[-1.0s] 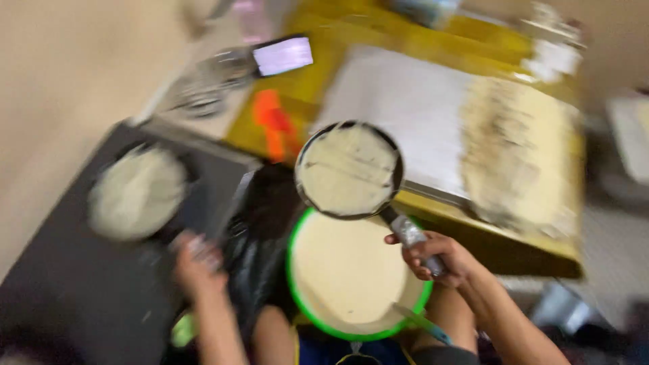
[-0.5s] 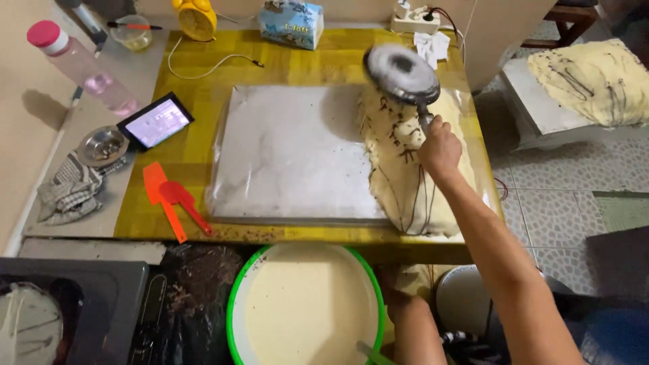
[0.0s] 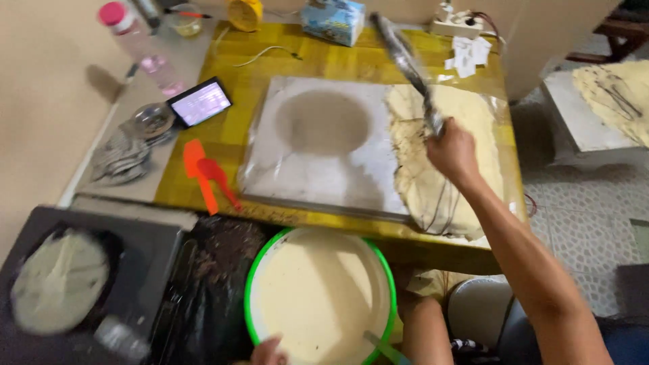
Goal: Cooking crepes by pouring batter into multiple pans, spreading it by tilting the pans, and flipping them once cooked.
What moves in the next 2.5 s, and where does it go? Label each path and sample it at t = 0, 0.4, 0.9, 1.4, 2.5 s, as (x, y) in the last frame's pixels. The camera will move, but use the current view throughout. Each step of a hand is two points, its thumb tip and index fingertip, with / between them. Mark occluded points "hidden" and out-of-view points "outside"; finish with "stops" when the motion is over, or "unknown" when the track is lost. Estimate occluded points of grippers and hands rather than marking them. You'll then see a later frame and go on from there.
black frying pan with foil-wrapped handle: (400, 53) (128, 332) outside (316, 345) outside
chocolate squeeze bottle with green cap: outside outside outside (316, 356) hidden
left hand: (280, 347)/(280, 331) outside outside outside outside
right hand: (435, 138)/(443, 135) outside outside/(151, 359) (342, 358)/(339, 325) outside

